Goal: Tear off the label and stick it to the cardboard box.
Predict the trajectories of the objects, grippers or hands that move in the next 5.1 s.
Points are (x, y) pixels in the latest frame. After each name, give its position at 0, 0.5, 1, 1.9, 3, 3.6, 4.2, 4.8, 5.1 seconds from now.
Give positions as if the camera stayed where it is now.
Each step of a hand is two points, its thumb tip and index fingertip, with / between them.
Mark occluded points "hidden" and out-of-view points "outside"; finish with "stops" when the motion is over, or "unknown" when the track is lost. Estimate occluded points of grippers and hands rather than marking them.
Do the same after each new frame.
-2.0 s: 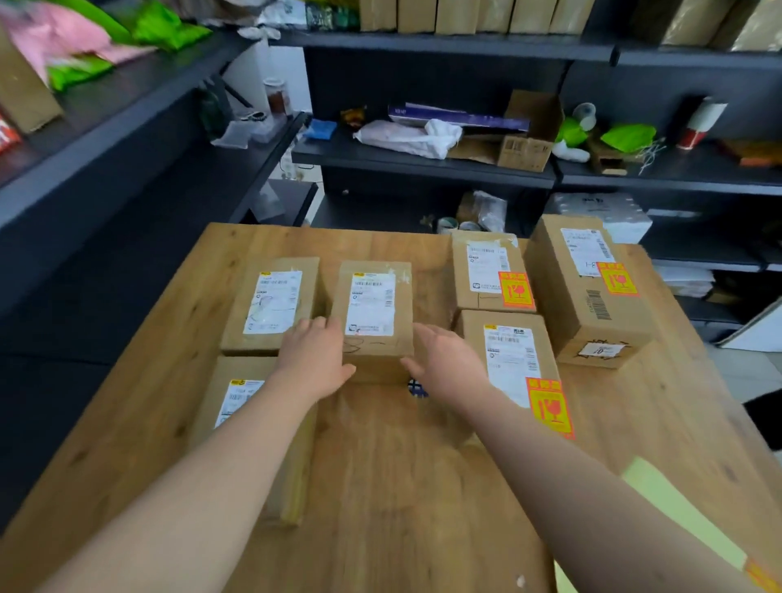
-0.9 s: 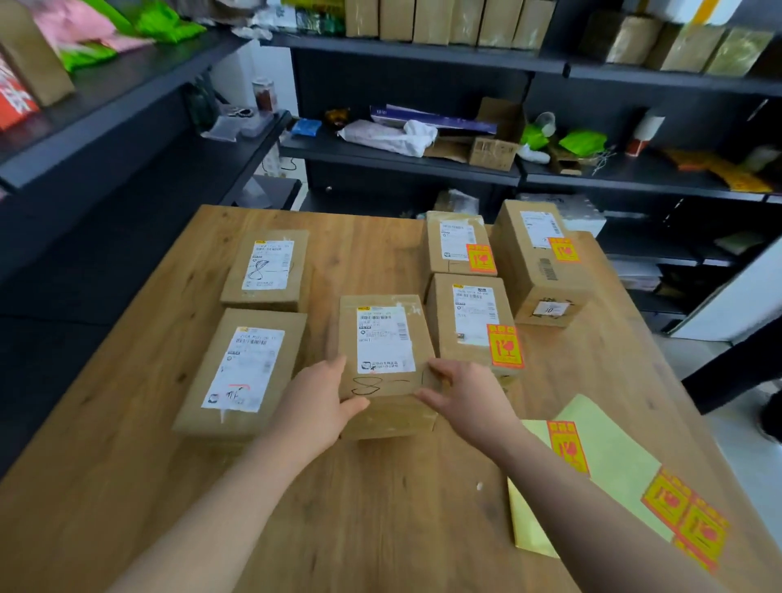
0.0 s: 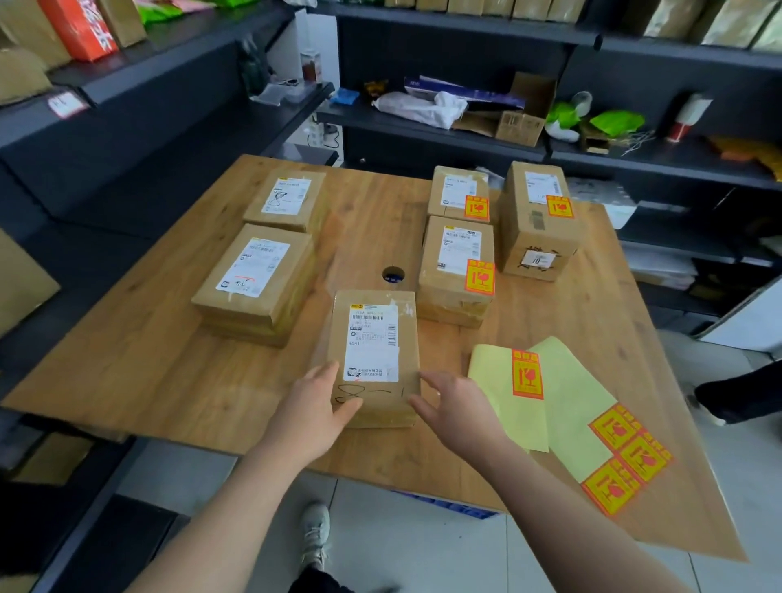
folded yellow backing sheet: (511, 394) (511, 394) (487, 432) (474, 447) (473, 441) (477, 441) (471, 459) stops
red and yellow fragile sticker: (527, 373) (527, 373) (507, 398) (501, 413) (506, 409) (557, 408) (514, 391) (452, 388) (418, 383)
left hand: (360, 392)/(343, 356) (479, 396)/(476, 379) (477, 431)/(462, 415) (486, 438)/(473, 418) (469, 425)/(460, 416) (456, 424)/(445, 398) (520, 386)/(518, 411) (438, 376)/(441, 391) (396, 367)/(398, 377)
right hand: (407, 391)/(416, 369) (518, 423)/(519, 394) (515, 456)/(502, 441) (492, 439)/(491, 430) (536, 417)/(528, 428) (620, 413)/(605, 420) (542, 415)/(545, 420) (470, 381)/(472, 380) (427, 373)/(428, 381)

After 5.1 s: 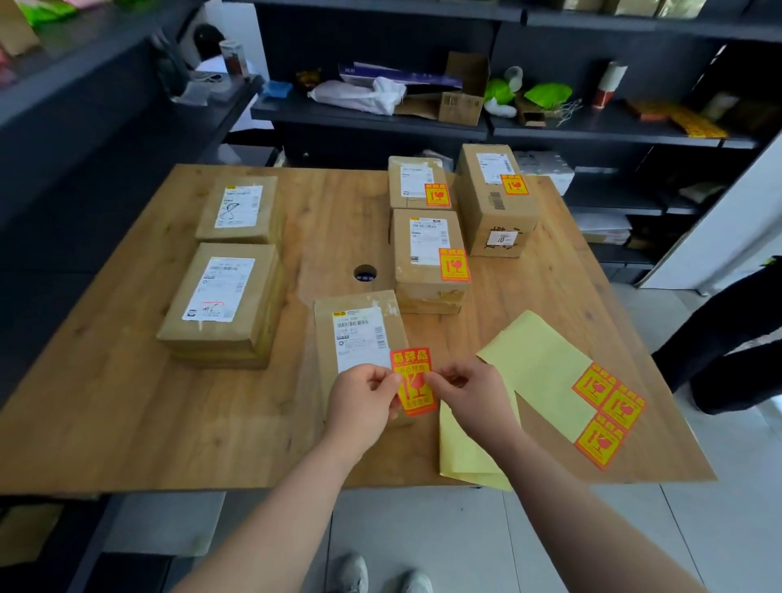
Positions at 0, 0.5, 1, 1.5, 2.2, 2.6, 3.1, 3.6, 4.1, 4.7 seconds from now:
red and yellow fragile sticker: (414, 380) (397, 369) (399, 373) stops
left hand: (394, 371)/(397, 381) (382, 367)/(379, 370) (386, 369)/(382, 369) (389, 371)/(381, 369) (389, 373)/(370, 365) (389, 371)/(385, 345) (388, 378)/(383, 345) (388, 369)/(371, 333) stops
right hand: (425, 371)/(427, 379) (408, 357)/(413, 367) (408, 364)/(418, 377) (405, 366)/(419, 377) (400, 368)/(422, 371) (408, 368)/(409, 356) (411, 367)/(401, 337) (404, 356)/(403, 333) (405, 346)/(406, 345) (402, 353)/(407, 360)

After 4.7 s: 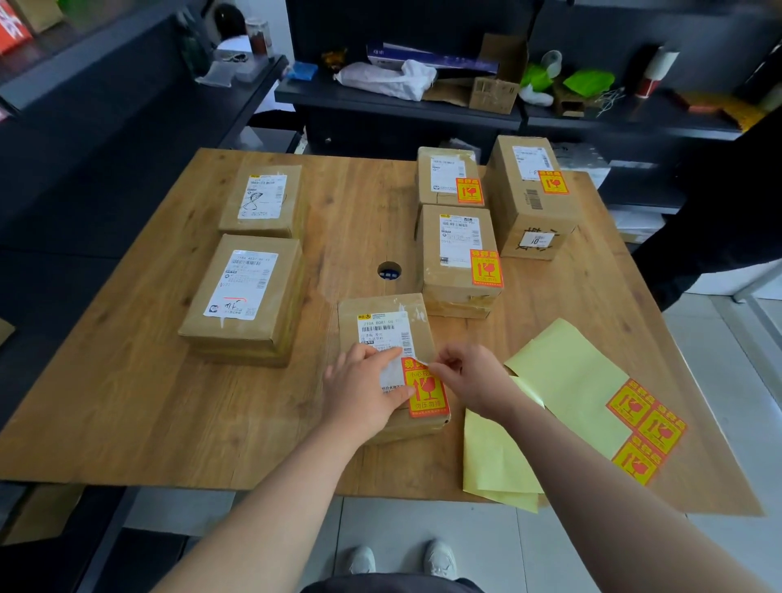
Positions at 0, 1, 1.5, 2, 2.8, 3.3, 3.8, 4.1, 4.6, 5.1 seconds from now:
cardboard box marked S-1: (387, 346) (387, 346) (387, 346) (387, 346) (383, 340) (365, 193) (369, 180) stops
red and yellow fragile sticker: (425, 389) (425, 386) (425, 386) (423, 385) (418, 351) (391, 199) (387, 184) stops
left hand: (415, 379)/(397, 337) (413, 379)/(404, 344) (416, 392)/(407, 347) (400, 402)/(389, 351) (363, 371)/(357, 350) (344, 203)/(338, 195) (349, 188)/(346, 187) (350, 193)/(345, 190) (344, 185)/(334, 181) (267, 293)/(255, 282)
right hand: (429, 363)/(434, 370) (441, 350)/(443, 357) (434, 350)/(437, 362) (437, 401)/(443, 388) (419, 358)/(417, 350) (389, 204)/(395, 210) (384, 184)/(388, 190) (384, 191)/(391, 193) (380, 191)/(389, 186) (325, 277)/(337, 269)

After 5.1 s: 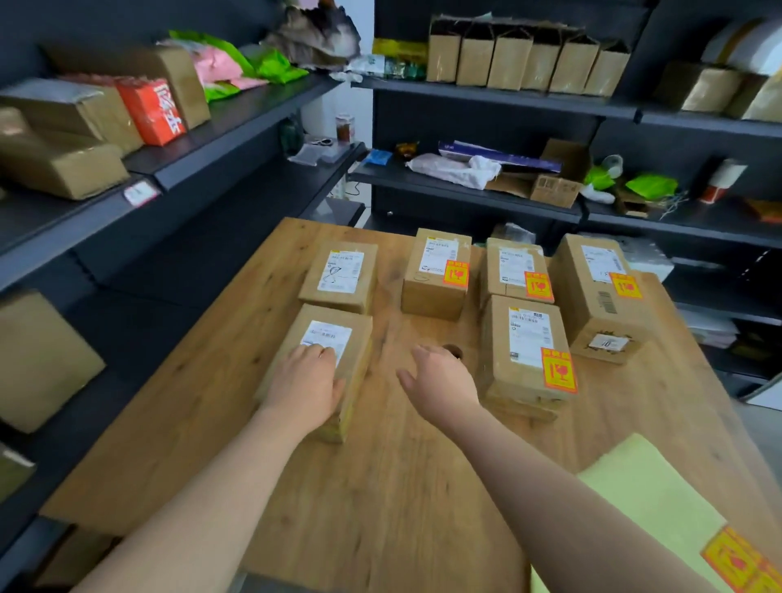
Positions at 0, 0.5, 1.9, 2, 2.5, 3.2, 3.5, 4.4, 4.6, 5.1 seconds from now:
cardboard box with red-marked shipping label: (320, 361) (321, 365) (420, 465) stops
yellow backing sheet with several fragile stickers: (666, 514) (666, 514) (666, 514) (666, 514) (636, 509) (669, 532) (675, 529) (672, 580) (670, 587) (624, 564)
red and yellow fragile sticker: (732, 556) (732, 556) (732, 556) (732, 556) (732, 556) (719, 515) (725, 512) (692, 536) (686, 539) (700, 521)
left hand: (344, 372)/(332, 358) (293, 380)/(276, 378) (526, 511)/(504, 464) (581, 526)/(558, 475) (684, 568)/(642, 503) (704, 522)/(689, 521) (713, 535)/(721, 542) (702, 559)/(718, 582) (699, 567)/(709, 591) (588, 533)/(595, 569)
right hand: (401, 363)/(411, 355) (337, 385)/(350, 389) (614, 541)/(625, 509) (663, 564)/(672, 532) (731, 592)/(757, 554) (731, 545)/(725, 526) (729, 543)/(722, 529) (708, 561)/(704, 559) (710, 563)/(708, 574) (781, 544)/(763, 543)

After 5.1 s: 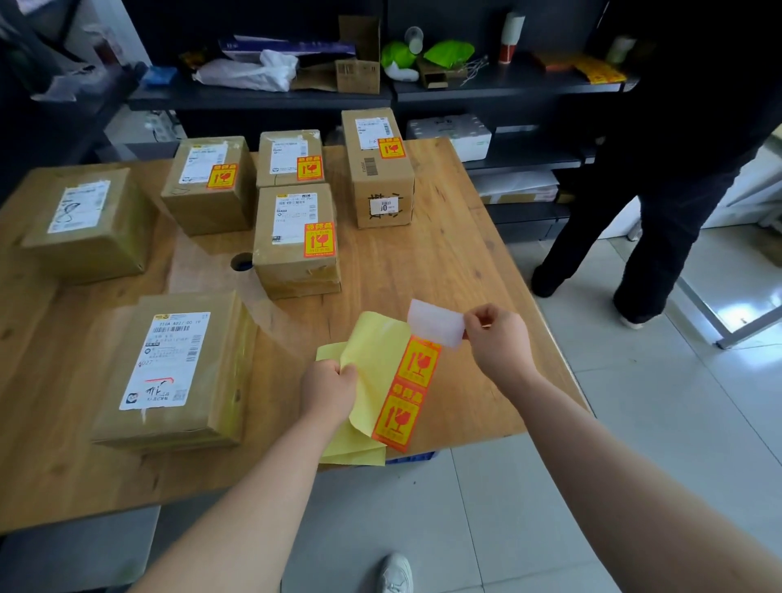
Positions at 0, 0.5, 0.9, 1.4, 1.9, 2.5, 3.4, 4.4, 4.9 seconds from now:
red and yellow fragile sticker: (436, 323) (395, 319) (329, 336) (218, 367) (190, 389) stops
left hand: (347, 365)/(344, 389) (379, 326)/(388, 356) (319, 349)/(327, 364) (193, 372)/(193, 390) (166, 382)/(152, 404) (171, 383)/(156, 405) (171, 387)/(160, 408) (169, 387)/(153, 399) (166, 400)/(176, 354)
right hand: (471, 314)/(464, 319) (414, 330)/(415, 335) (339, 359)/(343, 361) (239, 358)/(244, 373) (210, 386)/(211, 402) (210, 381)/(219, 400) (204, 387)/(215, 402) (203, 386)/(223, 387) (196, 390)/(217, 347)

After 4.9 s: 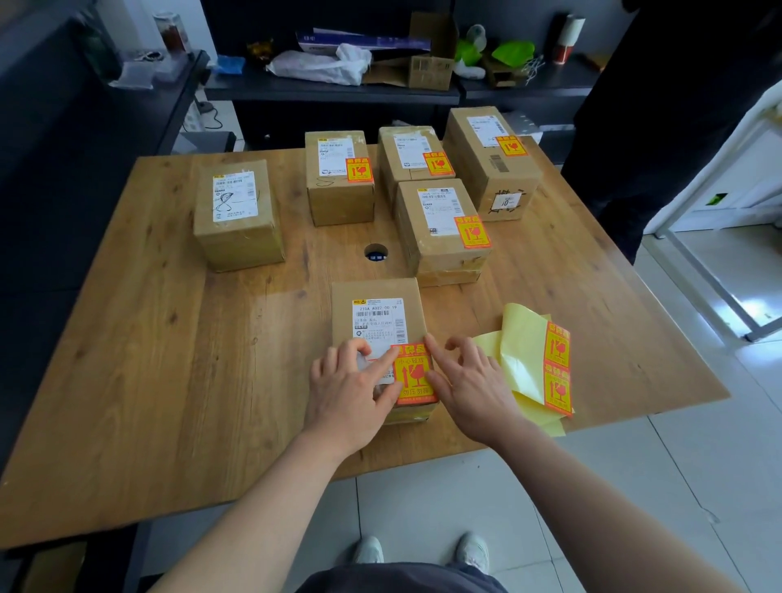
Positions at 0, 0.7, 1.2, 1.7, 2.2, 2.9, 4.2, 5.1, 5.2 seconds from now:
cardboard box with red-marked shipping label: (380, 341) (380, 341) (380, 342) (363, 237) (355, 233) stops
cardboard box marked 8: (238, 212) (238, 212) (238, 212) (238, 212) (238, 212) (238, 212) (241, 284) (329, 379) (330, 376)
red and yellow fragile sticker: (415, 373) (412, 372) (411, 365) (393, 250) (381, 235) (375, 242) stops
left hand: (400, 377)/(393, 335) (378, 376)/(376, 336) (361, 366)/(342, 346) (338, 258)/(324, 244) (340, 247)/(323, 237) (270, 206)/(247, 195) (229, 321)/(217, 308) (319, 415)/(299, 390) (330, 398)/(312, 377)
right hand: (427, 368)/(427, 330) (431, 366)/(436, 326) (412, 354)/(419, 346) (391, 243)/(400, 246) (379, 236)/(389, 241) (326, 199)/(336, 194) (267, 298)/(293, 296) (374, 393)/(389, 372) (397, 387)/(411, 364)

